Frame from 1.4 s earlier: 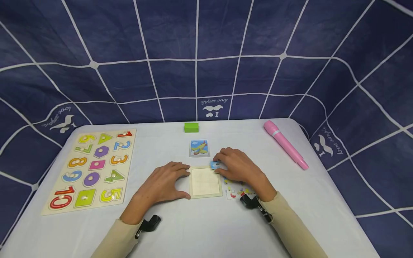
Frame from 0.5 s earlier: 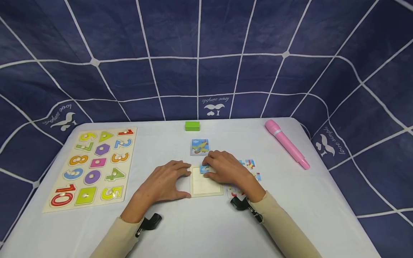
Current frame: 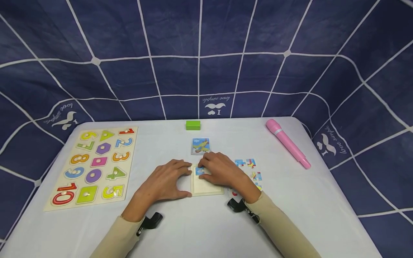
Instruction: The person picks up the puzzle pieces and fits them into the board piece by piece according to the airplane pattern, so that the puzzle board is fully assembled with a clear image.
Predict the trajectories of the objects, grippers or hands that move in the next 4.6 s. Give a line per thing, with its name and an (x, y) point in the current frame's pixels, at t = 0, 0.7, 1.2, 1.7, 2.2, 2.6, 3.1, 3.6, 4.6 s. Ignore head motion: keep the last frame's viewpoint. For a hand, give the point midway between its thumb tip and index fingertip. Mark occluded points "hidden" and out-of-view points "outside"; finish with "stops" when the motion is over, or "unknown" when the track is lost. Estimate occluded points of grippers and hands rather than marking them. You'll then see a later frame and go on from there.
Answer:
right hand: (197, 175) (194, 175) (197, 173) (207, 168) (219, 164) (225, 165) (233, 165) stops

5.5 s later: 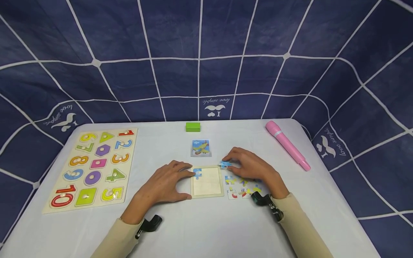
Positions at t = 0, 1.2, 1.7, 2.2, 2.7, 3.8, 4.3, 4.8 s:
blue sky edge puzzle piece: (225, 165) (210, 171) (205, 172) stops
right hand: (224, 167) (208, 174) (205, 176) (204, 176) (204, 176) (214, 171) (225, 168) (235, 168)

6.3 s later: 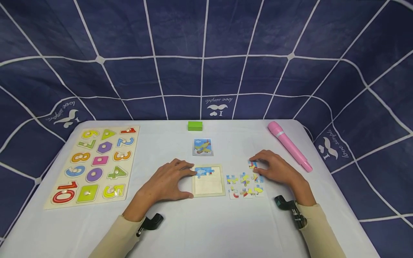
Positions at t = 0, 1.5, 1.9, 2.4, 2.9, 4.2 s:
blue corner puzzle piece with red airplane tail: (253, 166) (243, 165) (236, 164) (232, 163) (224, 168) (216, 171)
right hand: (251, 168) (240, 168) (234, 167) (229, 165) (221, 170) (213, 175)

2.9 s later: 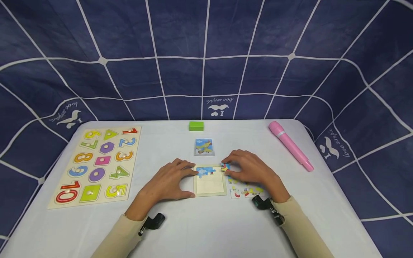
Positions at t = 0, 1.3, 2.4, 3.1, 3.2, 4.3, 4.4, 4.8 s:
blue corner puzzle piece with red airplane tail: (225, 168) (217, 171) stops
right hand: (222, 170) (214, 175) (221, 174) (229, 179) (230, 180) (232, 181) (232, 180) (228, 180)

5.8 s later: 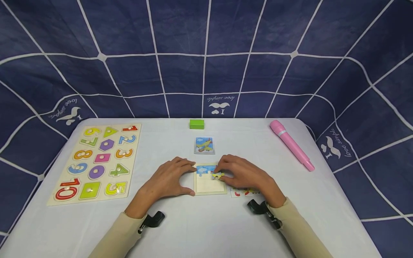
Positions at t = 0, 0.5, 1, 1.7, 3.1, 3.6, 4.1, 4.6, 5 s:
blue and yellow edge puzzle piece: (217, 176) (212, 177) (207, 178) (202, 180) stops
right hand: (215, 179) (210, 180) (204, 180) (200, 183) (203, 180) (212, 177) (220, 177) (229, 176) (235, 178)

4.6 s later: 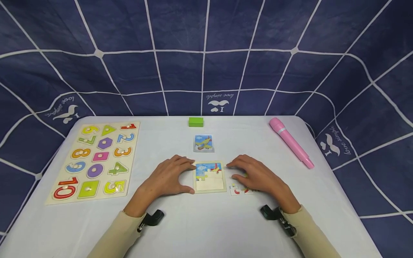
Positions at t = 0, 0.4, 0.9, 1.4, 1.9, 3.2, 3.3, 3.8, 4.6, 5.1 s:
yellow airplane body puzzle piece: hidden (246, 174) (246, 174) (246, 175) (246, 175) (234, 174) (232, 174) (224, 175) (213, 176) (210, 177)
right hand: (229, 175) (235, 176) (240, 177) (243, 178) (242, 177) (230, 178) (230, 178) (221, 180) (208, 181) (206, 181)

